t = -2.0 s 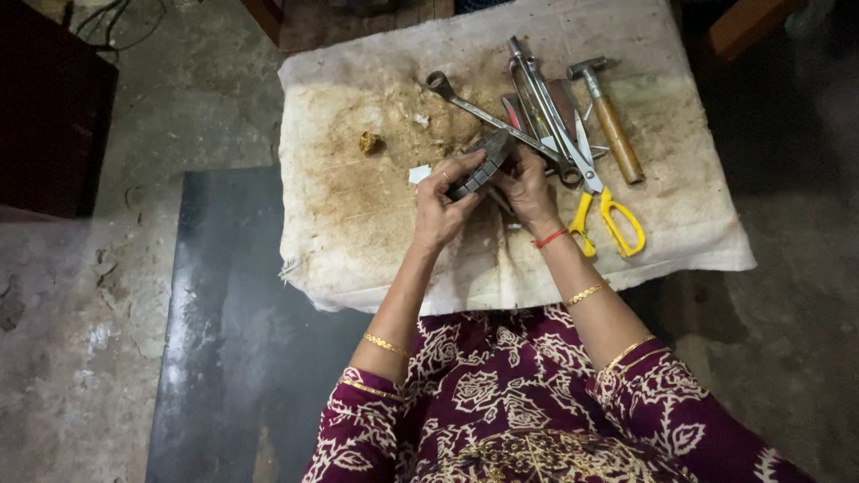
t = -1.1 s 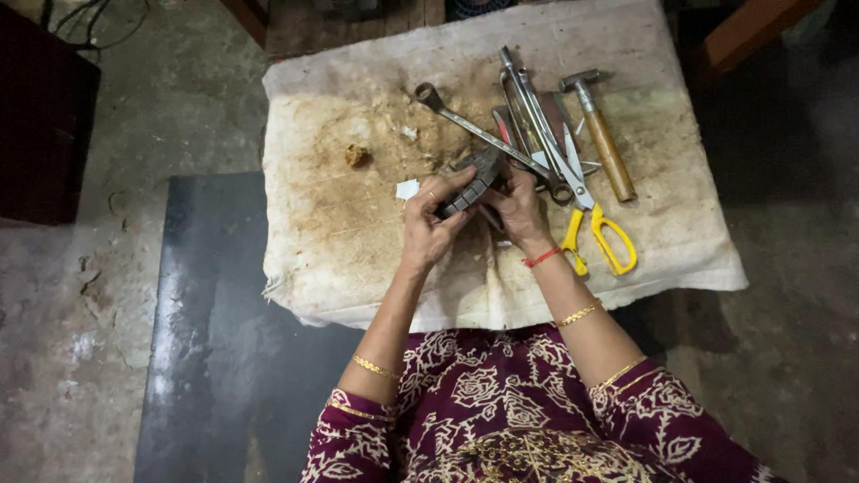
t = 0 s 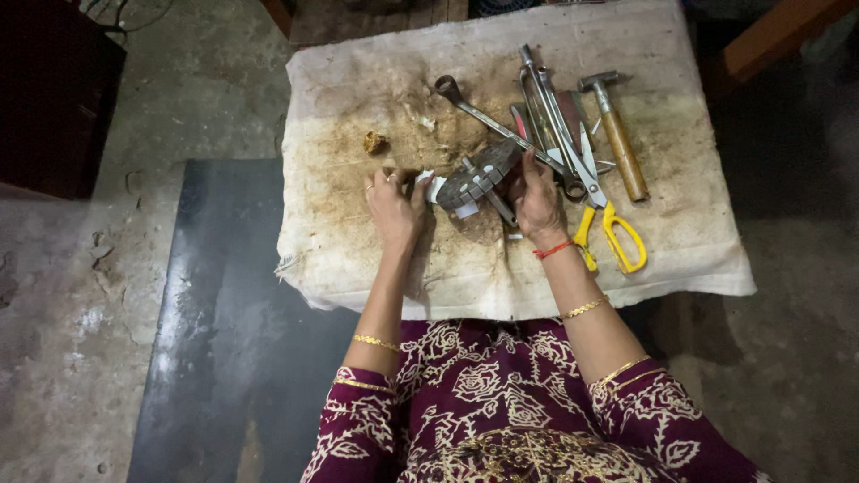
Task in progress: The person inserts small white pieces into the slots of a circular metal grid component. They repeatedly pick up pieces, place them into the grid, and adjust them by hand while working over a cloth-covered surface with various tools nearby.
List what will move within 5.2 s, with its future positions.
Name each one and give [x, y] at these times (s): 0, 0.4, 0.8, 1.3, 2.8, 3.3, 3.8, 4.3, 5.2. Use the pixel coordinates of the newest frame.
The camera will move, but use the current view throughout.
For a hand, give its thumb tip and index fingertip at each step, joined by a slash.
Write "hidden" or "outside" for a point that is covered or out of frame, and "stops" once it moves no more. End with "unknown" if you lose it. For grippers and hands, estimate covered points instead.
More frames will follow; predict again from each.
small white insulation piece: hidden [432, 188] [430, 175] [429, 185] [486, 189] [488, 196] [477, 204] [484, 204] [515, 170]
left hand: [423, 183]/[412, 172] [422, 175]/[416, 181] [418, 170]/[416, 177] [420, 183]/[421, 173] [467, 189]/[473, 188] [481, 193]/[482, 195] [471, 194]/[474, 201] [478, 198]/[481, 206] [486, 194]/[466, 159]
right hand: [534, 149]/[519, 168] [533, 154]/[515, 171] [527, 157]/[514, 176] [527, 155]/[514, 171] [486, 202]/[492, 178] [492, 199]/[496, 195] [481, 208]/[485, 203] [487, 217]/[484, 203] [518, 175]/[520, 173]

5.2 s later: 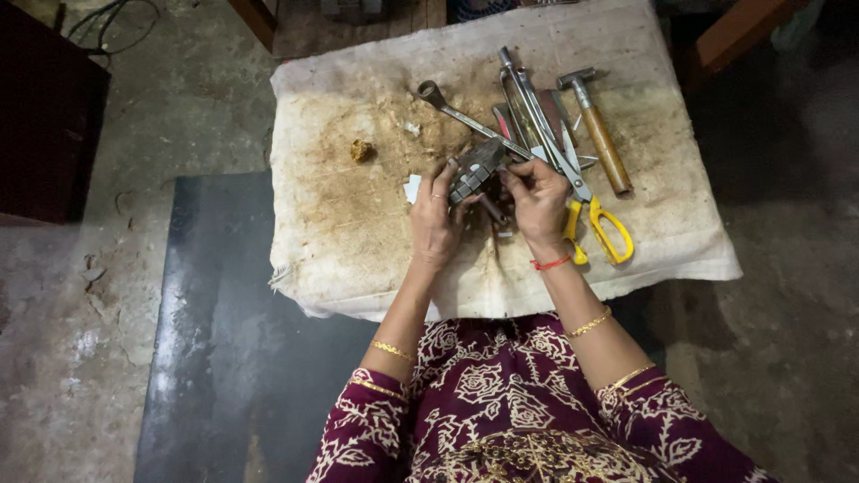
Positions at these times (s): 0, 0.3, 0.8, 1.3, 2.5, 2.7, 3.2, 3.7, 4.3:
round slotted metal stator with shaft: [474, 169] [455, 167] [431, 162] [435, 158] [445, 165] [446, 164] [443, 165] [447, 168] [472, 167]
small white insulation piece: [502, 168] [480, 162] [452, 161] [446, 151] [463, 161] [463, 163] [461, 162] hidden hidden
left hand: [474, 193]/[452, 159] [449, 185]/[436, 165] [411, 179]/[416, 175] [419, 180]/[422, 181] [430, 180]/[430, 174] [427, 179]/[427, 169] [426, 180]/[426, 171] [435, 182]/[433, 172] [472, 196]/[450, 170]
right hand: [505, 172]/[506, 171] [483, 165]/[488, 168] [453, 161]/[461, 162] [449, 151]/[454, 152] [470, 159]/[471, 163] [473, 159]/[476, 158] [471, 160]/[477, 158] [474, 160]/[481, 157] [512, 187]/[512, 174]

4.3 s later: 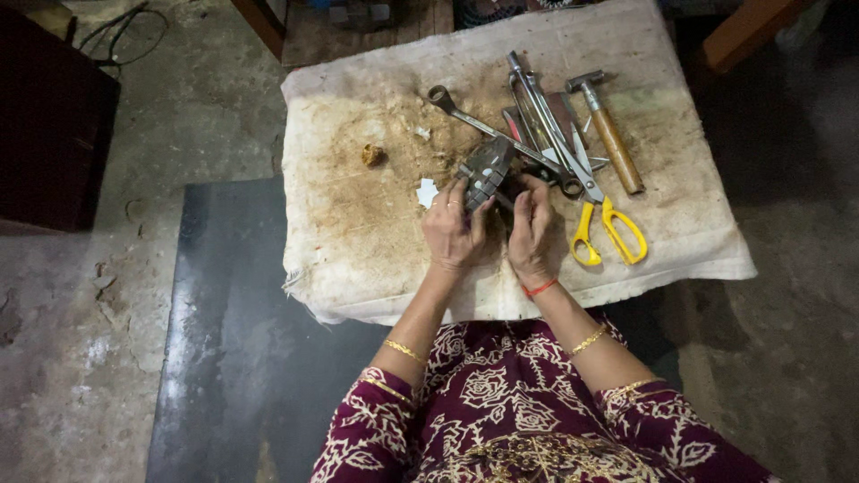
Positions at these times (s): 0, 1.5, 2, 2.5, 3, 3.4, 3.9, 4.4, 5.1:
left hand: [484, 201]/[462, 176] [504, 199]/[455, 135] [505, 200]/[468, 140] [506, 203]/[473, 146] [505, 206]/[458, 155] stops
right hand: [525, 193]/[524, 180] [496, 235]/[525, 164] [495, 235]/[526, 163] [506, 222]/[522, 163] [497, 220]/[507, 169] [510, 213]/[509, 168] [512, 175]/[506, 162] [508, 170]/[506, 165] [509, 169]/[508, 169]

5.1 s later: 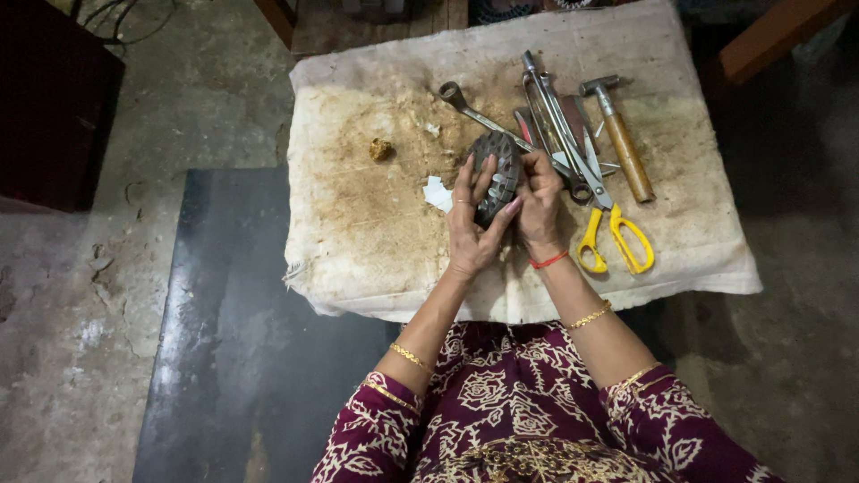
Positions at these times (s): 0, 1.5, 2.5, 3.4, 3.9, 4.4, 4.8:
round slotted metal stator with shaft: [494, 174] [496, 174] [497, 174] [480, 180] [478, 191] [479, 188] [483, 173]
small white insulation piece: hidden hidden hidden hidden hidden [429, 191] [447, 197]
left hand: [515, 205]/[468, 158] [516, 199]/[480, 148] [516, 202]/[474, 149] [442, 187]/[415, 156] [442, 205]/[419, 191] [435, 200]/[427, 203] [444, 195]/[443, 196]
right hand: [514, 169]/[513, 169] [512, 193]/[513, 160] [511, 195]/[507, 172] [521, 186]/[519, 169] [517, 188]/[517, 171] [518, 190]/[519, 178] [513, 197]/[536, 166]

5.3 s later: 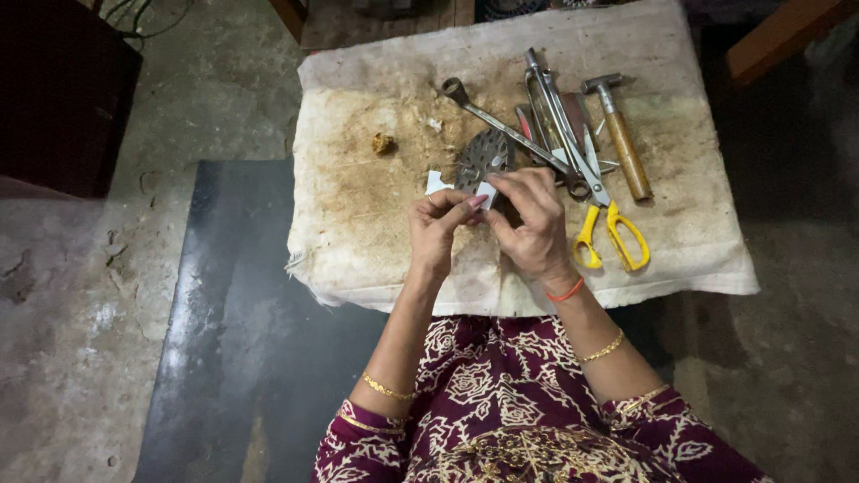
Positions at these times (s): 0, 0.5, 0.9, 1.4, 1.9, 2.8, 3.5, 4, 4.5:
round slotted metal stator with shaft: [485, 164] [485, 164] [485, 164] [485, 164] [484, 180] stops
small white insulation piece: [486, 196] [492, 201] [489, 209] [512, 183] [521, 163] [513, 185] stops
left hand: [475, 201]/[478, 202] [483, 204]/[486, 198] [488, 198]/[486, 199] [508, 183]/[478, 149] [514, 224]/[468, 129] [504, 240]/[487, 135] stops
right hand: [488, 214]/[493, 178] [489, 211]/[491, 204] [489, 222]/[490, 203] [516, 189]/[517, 180] [522, 168]/[526, 163] [517, 189]/[519, 182] [522, 190]/[519, 181] [519, 185]/[517, 175] [513, 186]/[513, 175]

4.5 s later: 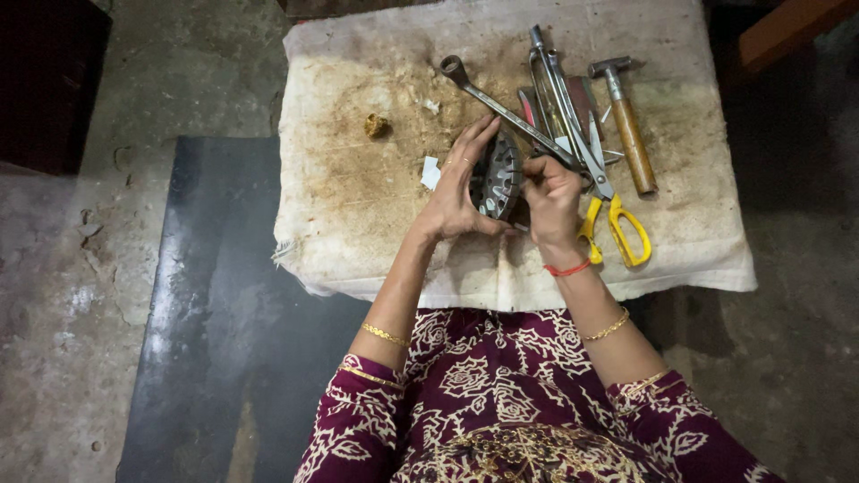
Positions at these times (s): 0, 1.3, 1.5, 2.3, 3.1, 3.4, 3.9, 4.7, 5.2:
left hand: [508, 230]/[495, 121] [510, 209]/[497, 154] [510, 207]/[497, 155] [512, 202]/[494, 150] [512, 199]/[499, 151] stops
right hand: [519, 178]/[520, 166] [513, 217]/[519, 168] [511, 216]/[515, 169] [514, 215]/[525, 161] [512, 207]/[524, 164] [516, 207]/[522, 163] stops

